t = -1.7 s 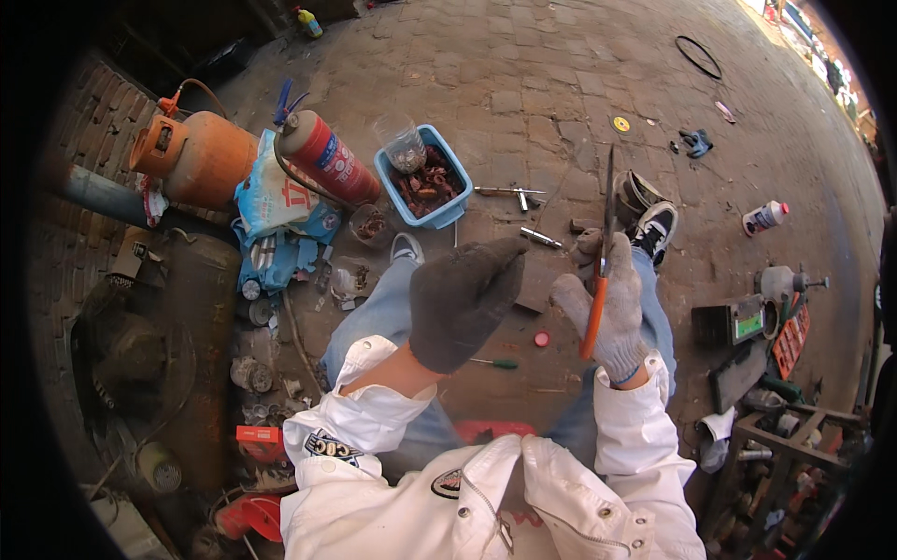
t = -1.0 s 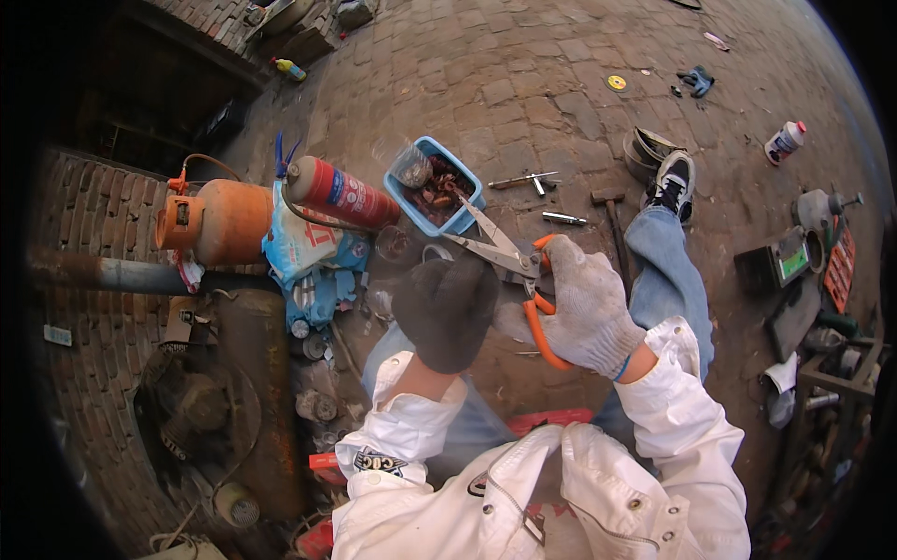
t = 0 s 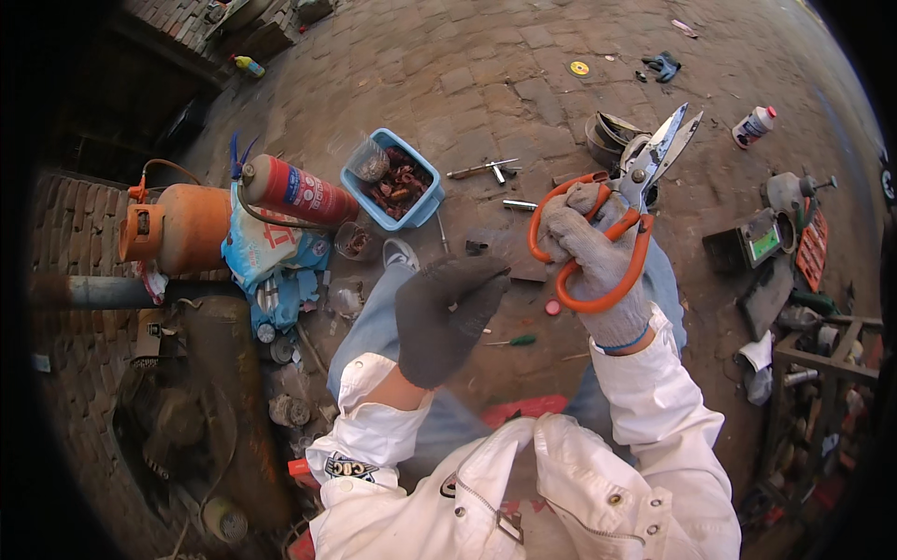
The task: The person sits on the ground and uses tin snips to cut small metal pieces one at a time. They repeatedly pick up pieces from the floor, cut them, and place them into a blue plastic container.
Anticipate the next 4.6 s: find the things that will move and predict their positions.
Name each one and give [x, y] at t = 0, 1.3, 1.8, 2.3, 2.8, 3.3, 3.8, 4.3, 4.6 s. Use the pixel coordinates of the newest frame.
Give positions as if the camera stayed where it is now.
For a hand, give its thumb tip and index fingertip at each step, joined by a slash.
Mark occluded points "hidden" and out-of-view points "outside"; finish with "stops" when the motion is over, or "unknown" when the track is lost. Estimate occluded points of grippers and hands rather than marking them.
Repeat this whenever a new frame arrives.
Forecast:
orange-handled tin snips: [628, 193] [623, 193] [612, 200] [551, 254] [500, 264] [496, 271] [558, 234] [496, 263] [494, 261]
left hand: [499, 287]/[497, 264] [507, 287]/[514, 266] [517, 285]/[519, 267] [461, 260]/[469, 247] [458, 277]/[454, 259] [451, 273]/[448, 259] [450, 269]/[448, 249] [445, 263]/[441, 239] [449, 263]/[445, 240]
right hand: [556, 217]/[567, 216] [556, 222]/[565, 218] [544, 224]/[560, 214] [533, 269]/[554, 224] [506, 293]/[521, 241] [492, 314]/[513, 249] [509, 255]/[557, 225] [501, 293]/[512, 245] [495, 296]/[513, 246]

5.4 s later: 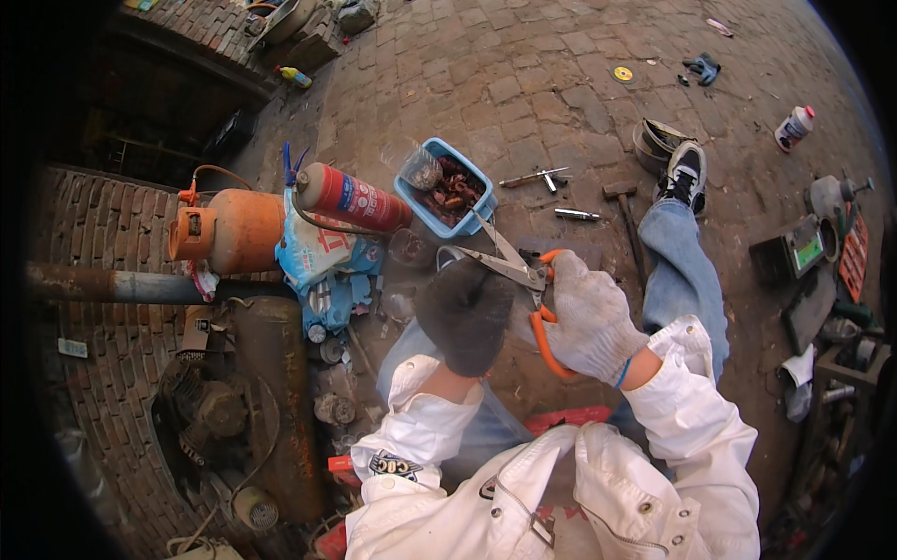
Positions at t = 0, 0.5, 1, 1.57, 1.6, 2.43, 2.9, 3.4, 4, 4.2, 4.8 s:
orange-handled tin snips: [537, 281] [536, 270] [555, 263] [543, 268] [544, 269] [547, 279] [547, 275] [539, 299] [542, 286] [544, 287] [544, 297]
left hand: [496, 276]/[493, 272] [505, 266]/[494, 249] [467, 256]/[463, 239] [508, 267]/[502, 252] [510, 269]/[505, 253] [517, 283]/[510, 269] [510, 279]/[505, 269] [504, 288]/[505, 274] stops
right hand: [532, 311]/[559, 266] [534, 293]/[556, 259] [546, 291]/[566, 249] [550, 296]/[566, 256] [550, 296]/[567, 256] [540, 308]/[567, 259] [542, 306]/[566, 261] [531, 332]/[551, 284] [525, 324]/[561, 275] [527, 322]/[565, 277] [535, 330]/[554, 288]

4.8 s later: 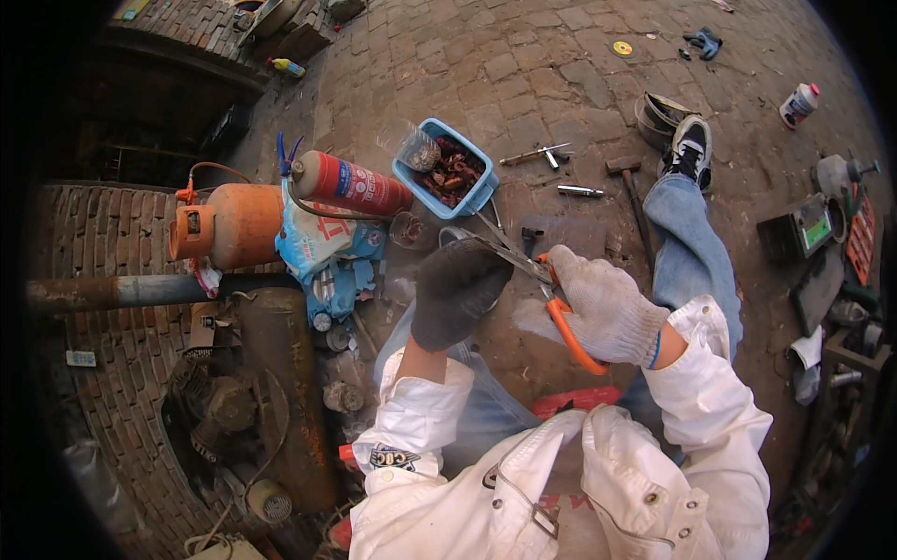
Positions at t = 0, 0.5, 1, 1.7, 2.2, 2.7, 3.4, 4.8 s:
orange-handled tin snips: [547, 277] [554, 268] [644, 194] [660, 200] [668, 200] [577, 251] [539, 268] [600, 227]
left hand: [504, 272]/[503, 253] [475, 243]/[468, 229] [552, 299]/[555, 276] [560, 297]/[561, 279] [549, 283]/[556, 272] [481, 262]/[469, 247] [499, 271]/[488, 257] [471, 259]/[474, 236]
right hand: [539, 312]/[558, 268] [555, 297]/[567, 268] [573, 242]/[577, 228] [590, 241]/[590, 228] [591, 243]/[594, 229] [566, 283]/[578, 229] [539, 312]/[552, 251] [558, 251]/[589, 219]

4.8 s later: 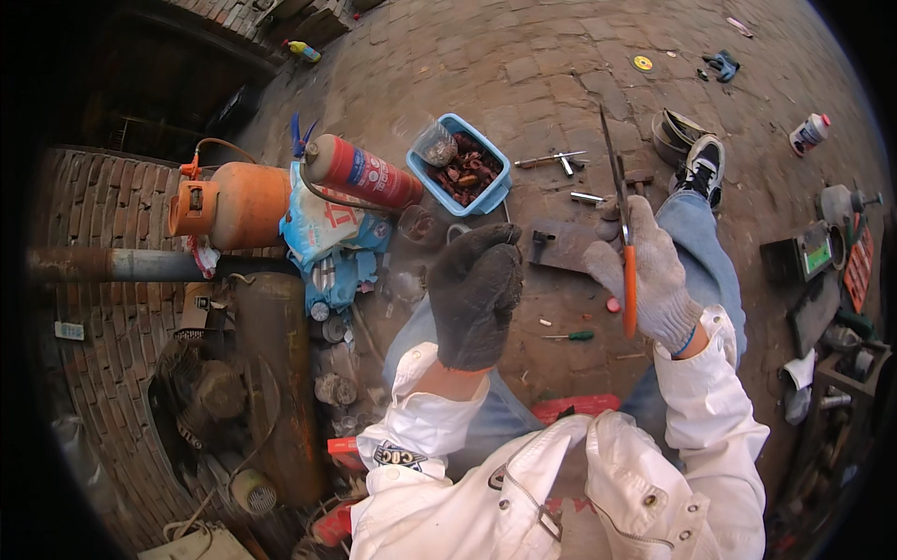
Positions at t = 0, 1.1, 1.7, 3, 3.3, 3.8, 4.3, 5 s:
orange-handled tin snips: [626, 235] [562, 266] [612, 237] [706, 205] [712, 202] [726, 195] [691, 202] [683, 202]
left hand: [503, 256]/[506, 233] [533, 274]/[523, 255] [518, 273]/[510, 250] [570, 302]/[571, 283] [577, 303]/[575, 291] [566, 296]/[567, 285] [546, 267]/[546, 269] [567, 280]/[564, 256]
right hand: [586, 255]/[615, 227] [561, 304]/[577, 248] [571, 265]/[596, 237] [640, 222]/[638, 219] [645, 215]/[645, 212] [674, 190]/[680, 192] [627, 219]/[620, 213] [629, 218]/[631, 220]

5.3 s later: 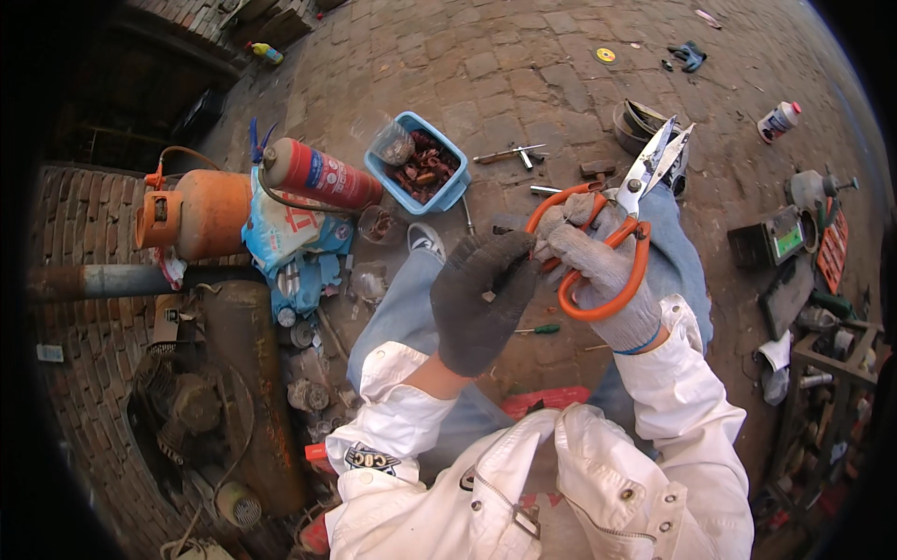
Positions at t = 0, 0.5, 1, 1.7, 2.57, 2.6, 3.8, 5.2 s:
orange-handled tin snips: [625, 200] [648, 198] [628, 201] [629, 196] [657, 190] [657, 190] [678, 190] [657, 197]
left hand: [524, 270]/[519, 243] [530, 275]/[526, 254] [530, 267]/[533, 247] [528, 265]/[526, 244] [514, 256]/[520, 242] [514, 256]/[519, 242] [526, 264]/[525, 258] [537, 287]/[547, 285]
right hand: [559, 232]/[563, 229] [580, 228]/[587, 222] [563, 238]/[573, 229] [565, 222]/[570, 220] [597, 200]/[607, 199] [598, 200]/[607, 199] [610, 205]/[620, 197] [578, 232]/[587, 216]

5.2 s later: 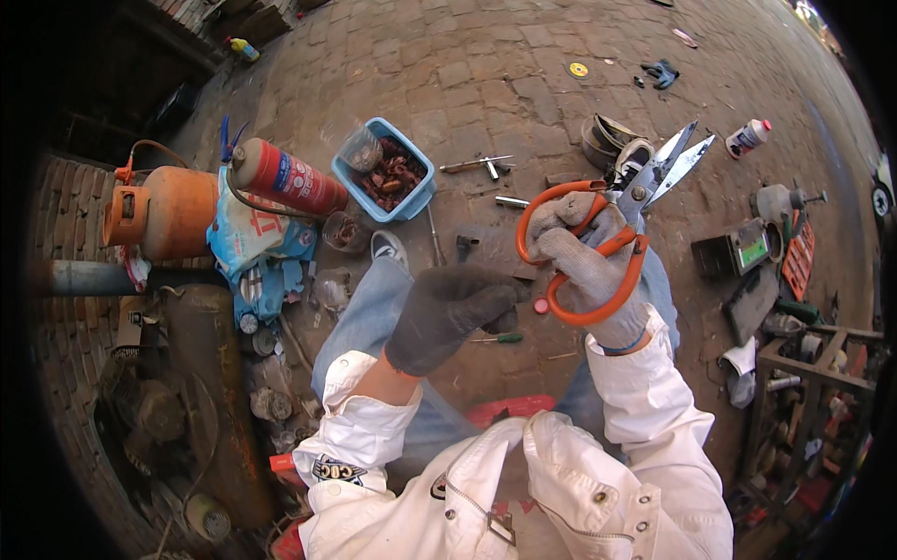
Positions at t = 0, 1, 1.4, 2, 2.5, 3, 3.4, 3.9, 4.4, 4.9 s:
orange-handled tin snips: [626, 209] [630, 201] [637, 213] [651, 192] [695, 207] [695, 215] [694, 219] [696, 221] [690, 215] [683, 271]
left hand: [505, 296]/[514, 294] [508, 304]/[511, 290] [512, 308]/[512, 293] [488, 289]/[492, 280] [473, 262]/[464, 262] [484, 264]/[476, 257] [480, 266]/[473, 252] [476, 297]/[469, 287] [504, 295]/[501, 295] [495, 276]/[491, 267]
right hand: [547, 242]/[556, 226] [556, 230]/[560, 228] [556, 229]/[559, 224] [581, 211]/[595, 204] [649, 203]/[633, 195] [672, 230]/[648, 221] [667, 236]/[648, 222] [676, 237]/[658, 223] [678, 233]/[657, 208] [614, 287]/[627, 270]

